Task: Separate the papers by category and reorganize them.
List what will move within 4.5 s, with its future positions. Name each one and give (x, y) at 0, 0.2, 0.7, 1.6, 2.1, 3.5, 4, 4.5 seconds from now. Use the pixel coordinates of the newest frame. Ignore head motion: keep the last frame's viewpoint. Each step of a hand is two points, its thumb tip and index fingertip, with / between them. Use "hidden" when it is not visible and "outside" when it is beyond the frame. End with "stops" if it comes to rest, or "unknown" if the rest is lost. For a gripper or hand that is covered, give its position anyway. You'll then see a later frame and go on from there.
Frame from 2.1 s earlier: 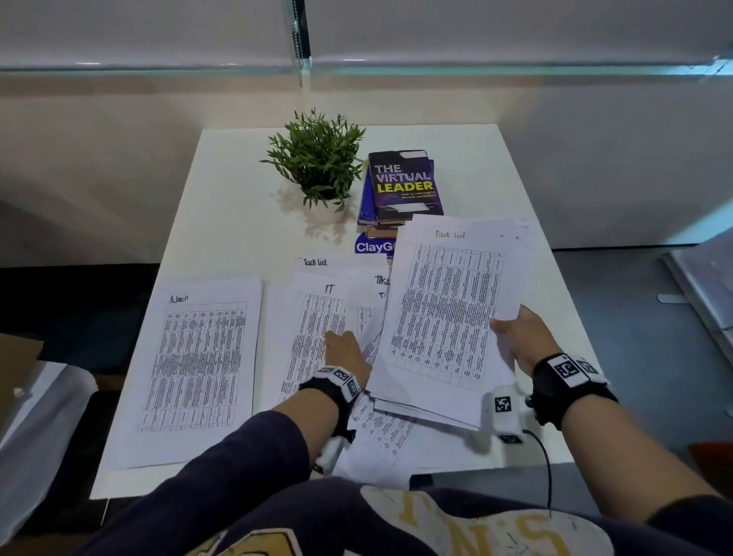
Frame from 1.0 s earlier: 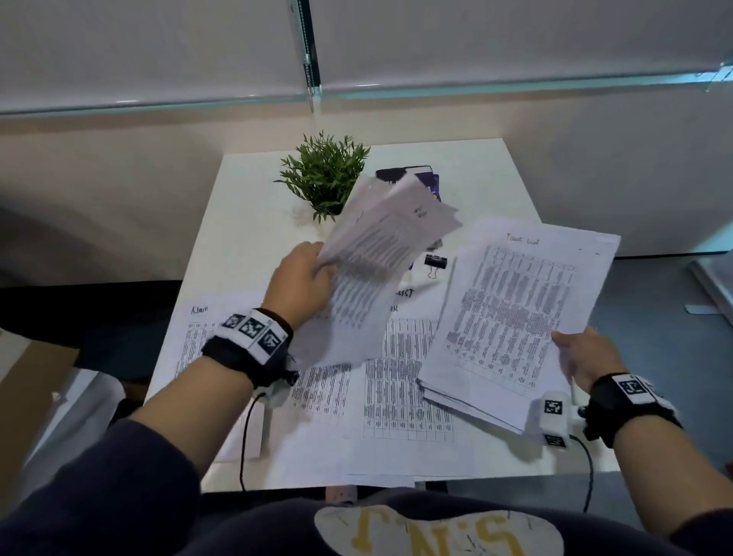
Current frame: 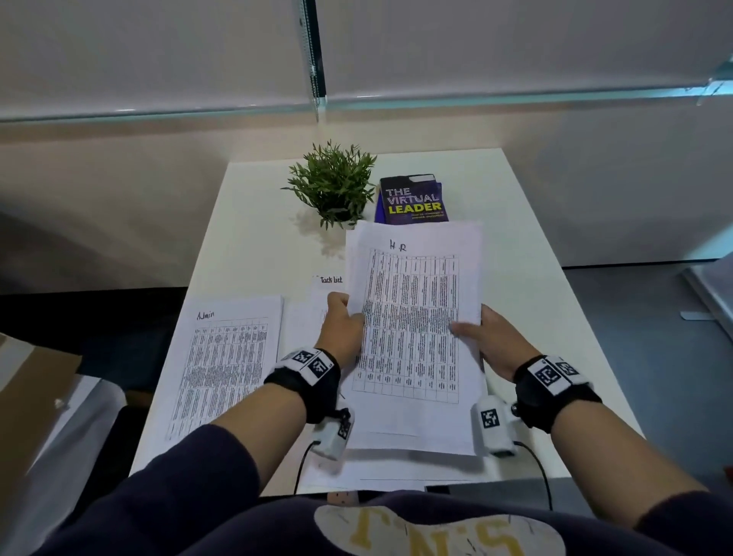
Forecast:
thick stack of printed papers: (412, 332) (439, 332) (482, 335) (475, 333) (511, 320) (421, 340) (436, 335) (435, 334)
printed sheets headed ADMIN and Tasklist: (395, 470) (395, 470) (395, 470) (401, 362) (395, 276) hidden hidden hidden
printed sheets headed IT: (305, 332) (305, 332) (305, 332) (305, 332) (305, 332) (305, 332) (320, 347) (323, 355)
left hand: (357, 315)/(352, 303) (367, 336)/(364, 315) (391, 388)/(351, 354) (372, 366)/(375, 357) (326, 293)/(334, 293) (336, 369)/(307, 350) (326, 367)/(331, 367) (330, 377)/(314, 361)
right hand: (448, 317)/(449, 316) (483, 333)/(479, 315) (523, 344)/(524, 327) (516, 339)/(516, 323) (551, 332)/(551, 318) (464, 334)/(462, 319) (475, 338)/(475, 320) (472, 335)/(475, 317)

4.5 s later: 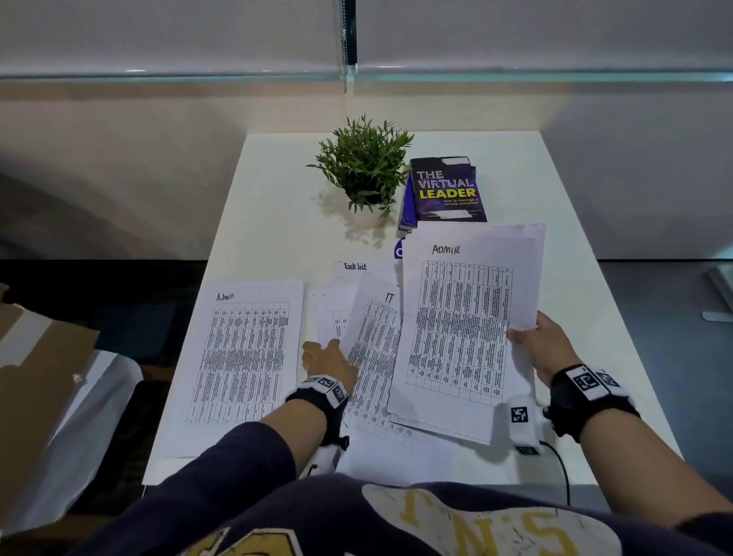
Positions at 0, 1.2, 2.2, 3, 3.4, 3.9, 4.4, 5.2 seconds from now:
thick stack of printed papers: (465, 330) (468, 332) (474, 334) (549, 298) (435, 323) (445, 278) (435, 282) (427, 164)
printed sheets headed IT: (372, 361) (384, 365) (386, 369) (415, 278) hidden hidden hidden hidden
left hand: (353, 367)/(336, 350) (352, 378)/(364, 355) (362, 361)/(360, 355) (359, 243)/(364, 228) (381, 294)/(366, 278) (377, 278)/(381, 258) (385, 275)/(371, 254) (347, 184)/(345, 178)
right hand: (506, 334)/(509, 315) (512, 339)/(512, 318) (521, 341)/(519, 320) (578, 316)/(583, 303) (506, 331)/(489, 305) (487, 291)/(487, 278) (465, 283)/(476, 263) (506, 263)/(513, 258)

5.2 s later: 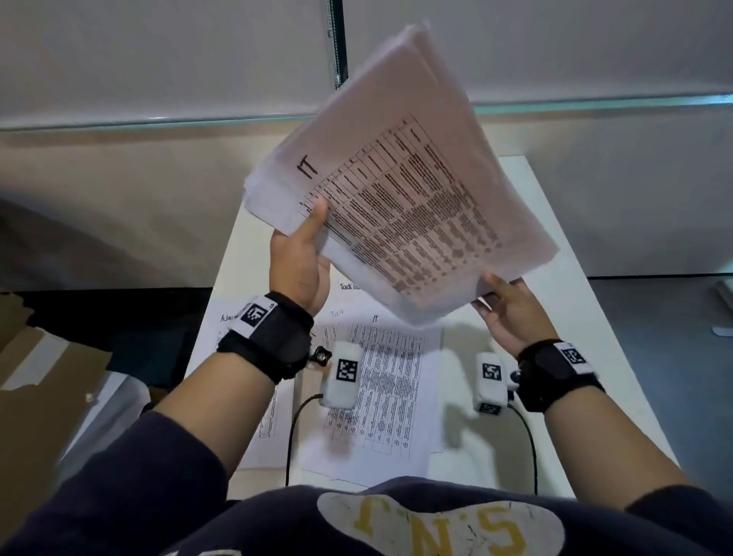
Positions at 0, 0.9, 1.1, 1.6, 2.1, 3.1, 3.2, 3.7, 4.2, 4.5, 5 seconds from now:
thick stack of printed papers: (401, 189) (424, 318) (425, 327) (423, 331) (421, 306) (396, 305) (396, 303) (455, 326) (468, 340) (475, 341) (488, 339)
printed sheets headed IT and Task list: (378, 390) (378, 390) (378, 390) (378, 390) (378, 390) (378, 390) (378, 390) (378, 390) (357, 368) (364, 362) (377, 329)
left hand: (328, 208)/(328, 203) (353, 326)/(350, 318) (355, 336)/(350, 320) (358, 337)/(353, 318) (396, 288)/(388, 290) (350, 321)/(341, 307) (351, 327)/(345, 317) (349, 382)/(325, 364) (342, 374)/(327, 366) (338, 379)/(337, 365) (358, 331)/(366, 307)
right hand: (483, 276)/(488, 271) (485, 326)/(484, 312) (479, 334)/(478, 318) (477, 336)/(476, 321) (440, 298)/(438, 291) (412, 325)/(418, 316) (416, 321)/(421, 317) (473, 334)/(483, 331) (481, 346)/(493, 346) (489, 348)/(502, 344) (500, 342)/(517, 346)

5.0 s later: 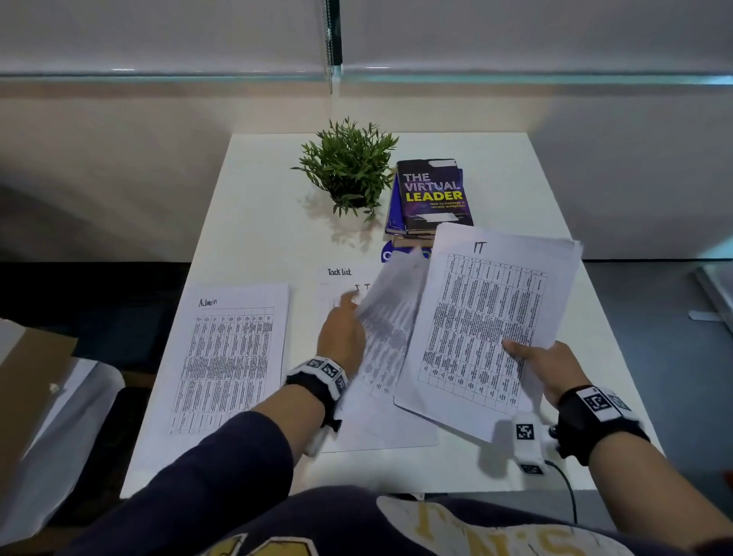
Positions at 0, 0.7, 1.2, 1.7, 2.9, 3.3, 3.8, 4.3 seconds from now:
thick stack of printed papers: (486, 332) (476, 329) (481, 331) (515, 318) (426, 299) (426, 301) (425, 300) (399, 199)
printed sheets headed IT and Task list: (381, 344) (370, 352) (374, 327) (442, 326) hidden hidden hidden hidden
left hand: (349, 322)/(359, 296) (337, 343)/(323, 329) (321, 313)/(336, 314) (351, 282)/(341, 238) (381, 312)/(366, 279) (369, 277)/(359, 268) (372, 287)/(367, 268) (339, 218)/(327, 211)
right hand: (499, 337)/(515, 339) (489, 333)/(501, 332) (495, 336)/(506, 336) (502, 330)/(511, 328) (445, 319)/(454, 285) (455, 302)/(457, 279) (445, 313)/(449, 287) (488, 289)/(479, 287)

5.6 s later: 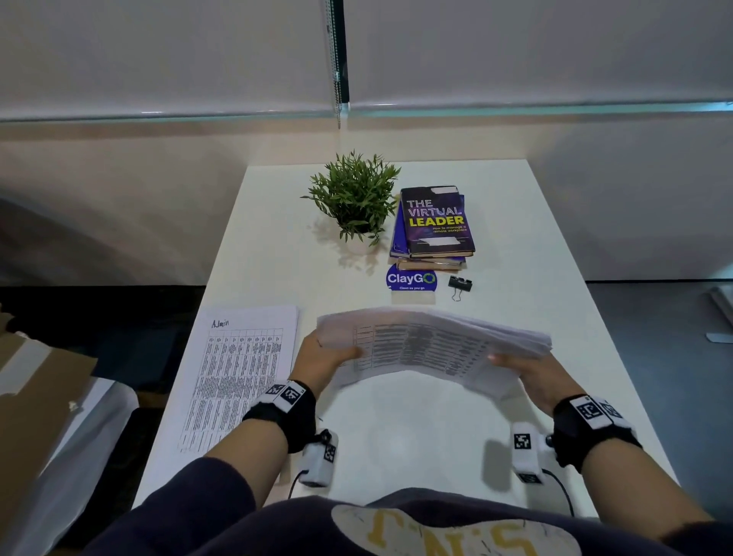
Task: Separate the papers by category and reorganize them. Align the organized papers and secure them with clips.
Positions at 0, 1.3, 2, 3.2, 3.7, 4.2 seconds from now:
thick stack of printed papers: (429, 346) (429, 327) (325, 322) (264, 393) (380, 316) (416, 321)
left hand: (364, 351)/(354, 327) (395, 298)/(401, 283) (271, 323)/(262, 319) (228, 380)/(215, 369) (331, 316)/(323, 306) (381, 325)/(365, 296)
right hand: (488, 357)/(484, 337) (464, 312)/(459, 295) (366, 324)/(363, 314) (294, 387)/(318, 378) (414, 332)/(418, 323) (436, 333)/(439, 311)

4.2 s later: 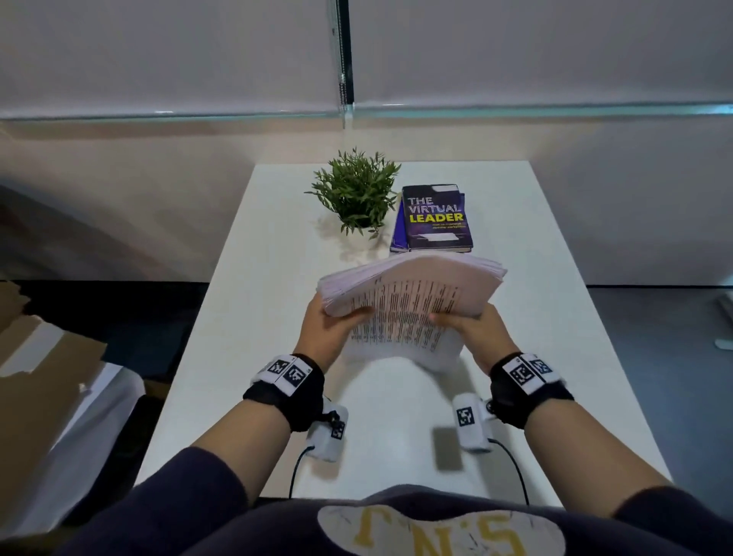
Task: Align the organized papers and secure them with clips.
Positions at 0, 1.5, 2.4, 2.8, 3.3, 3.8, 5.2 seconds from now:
thick stack of printed papers: (409, 307) (423, 338) (420, 346) (414, 336) (406, 316) (409, 364) (401, 386)
black binder clip: (459, 280) (459, 280) (459, 280) (459, 280) hidden hidden (407, 333)
left hand: (375, 309)/(360, 283) (354, 344)/(350, 322) (353, 355)/(350, 334) (362, 335)/(358, 323) (353, 317)/(342, 314) (365, 297)/(369, 283) (366, 336)/(368, 327)
right hand: (429, 321)/(433, 300) (481, 357)/(481, 336) (475, 367)/(474, 353) (468, 312)/(509, 249) (423, 299)/(434, 300) (439, 320)/(440, 313) (414, 318)/(412, 329)

